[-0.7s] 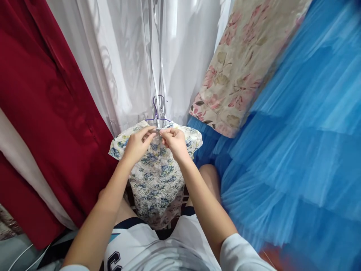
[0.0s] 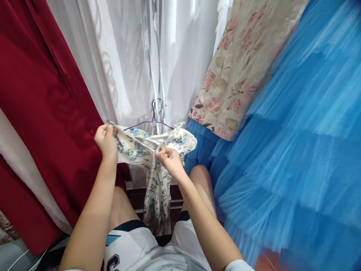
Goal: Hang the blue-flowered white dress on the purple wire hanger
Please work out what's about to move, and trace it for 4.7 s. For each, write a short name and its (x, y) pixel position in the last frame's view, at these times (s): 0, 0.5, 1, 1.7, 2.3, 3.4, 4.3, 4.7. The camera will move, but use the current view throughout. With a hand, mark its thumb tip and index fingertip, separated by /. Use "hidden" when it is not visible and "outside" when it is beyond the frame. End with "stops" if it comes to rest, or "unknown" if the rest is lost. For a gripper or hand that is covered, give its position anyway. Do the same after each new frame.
blue-flowered white dress: (157, 167) (165, 168) (153, 182) (181, 198) (165, 178) (161, 165) (132, 213) (158, 167)
purple wire hanger: (153, 129) (153, 129) (153, 129) (153, 129) (153, 129) (150, 116) (147, 165) (164, 120)
left hand: (111, 127)/(112, 127) (118, 151)/(118, 153) (122, 152)/(125, 157) (175, 203)/(178, 190) (132, 170)/(133, 171) (127, 130)/(126, 132) (149, 158)/(154, 147) (134, 168)/(133, 162)
right hand: (157, 154)/(160, 158) (165, 166)/(168, 171) (157, 174)/(162, 181) (184, 174)/(187, 178) (178, 135)/(174, 130) (195, 110)/(194, 117) (201, 161)/(194, 161) (214, 132)/(209, 132)

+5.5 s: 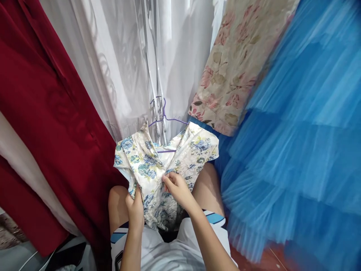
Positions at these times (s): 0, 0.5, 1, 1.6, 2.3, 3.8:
blue-flowered white dress: (161, 173) (171, 162) (168, 164) (168, 164) (191, 163) (161, 180)
left hand: (138, 186)/(138, 182) (172, 186)/(174, 188) (176, 192)/(180, 188) (144, 122)/(147, 125) (167, 156)/(169, 156) unknown
right hand: (163, 176)/(166, 185) (169, 174)/(173, 183) (168, 127)/(168, 134) (168, 143)/(171, 148) (206, 164)/(208, 165) (173, 146)/(173, 146)

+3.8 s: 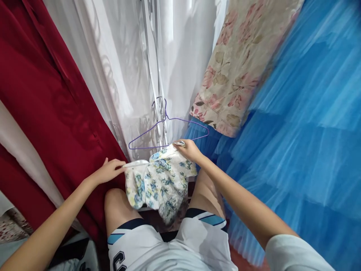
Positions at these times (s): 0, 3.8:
blue-flowered white dress: (162, 181) (153, 178)
purple wire hanger: (168, 130) (155, 130)
right hand: (175, 146)/(174, 146) (166, 179)/(167, 182)

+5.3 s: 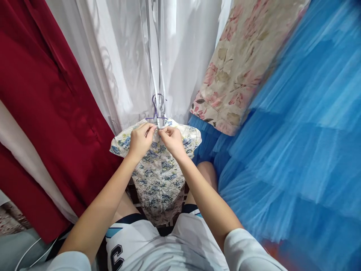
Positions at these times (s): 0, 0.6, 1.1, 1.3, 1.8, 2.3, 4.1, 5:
blue-flowered white dress: (158, 169) (167, 168) (169, 198) (170, 201) (182, 173) (169, 164) (158, 162) (162, 166)
purple wire hanger: (156, 120) (156, 120) (156, 120) (156, 120) (156, 120) (156, 120) (172, 114) (163, 127)
left hand: (157, 127)/(158, 128) (129, 157)/(131, 159) (166, 168)/(170, 168) (167, 176)/(172, 169) (167, 188)/(167, 188) (127, 160)/(124, 159) (119, 152)/(140, 148) (157, 192)/(154, 186)
right hand: (160, 132)/(162, 136) (172, 156)/(171, 160) (169, 188)/(168, 181) (168, 181)/(169, 187) (196, 130)/(197, 131) (179, 127)/(176, 123) (197, 142)/(198, 124) (163, 179)/(167, 188)

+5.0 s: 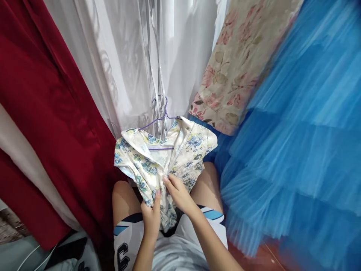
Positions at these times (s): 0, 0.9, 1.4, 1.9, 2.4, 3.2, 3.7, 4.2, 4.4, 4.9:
blue-flowered white dress: (164, 167) (164, 170) (168, 163) (170, 166) (168, 165) (181, 171) (193, 169) (190, 214) (189, 208) (159, 165)
left hand: (159, 194)/(155, 188) (162, 198)/(145, 191) (180, 192)/(180, 195) (167, 167)/(167, 159) (156, 123)/(157, 128) (147, 168)/(149, 172) (168, 173)/(173, 174) unknown
right hand: (165, 180)/(168, 190) (177, 181)/(176, 187) (180, 159)/(180, 166) (172, 135)/(171, 139) (165, 142)/(168, 146) (195, 165)/(193, 170) (191, 174)/(182, 174) (186, 200)/(187, 203) (200, 188)/(200, 190) (181, 139)/(181, 139)

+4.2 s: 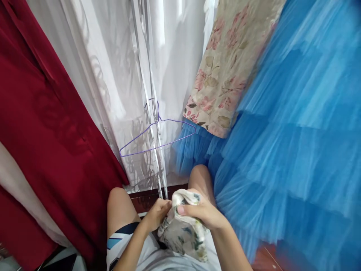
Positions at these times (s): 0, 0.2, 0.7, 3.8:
blue-flowered white dress: (183, 227) (183, 217) (153, 172) hidden
right hand: (179, 211)/(180, 213) (194, 196)/(194, 198) (174, 143)/(175, 143) (183, 208)/(168, 210)

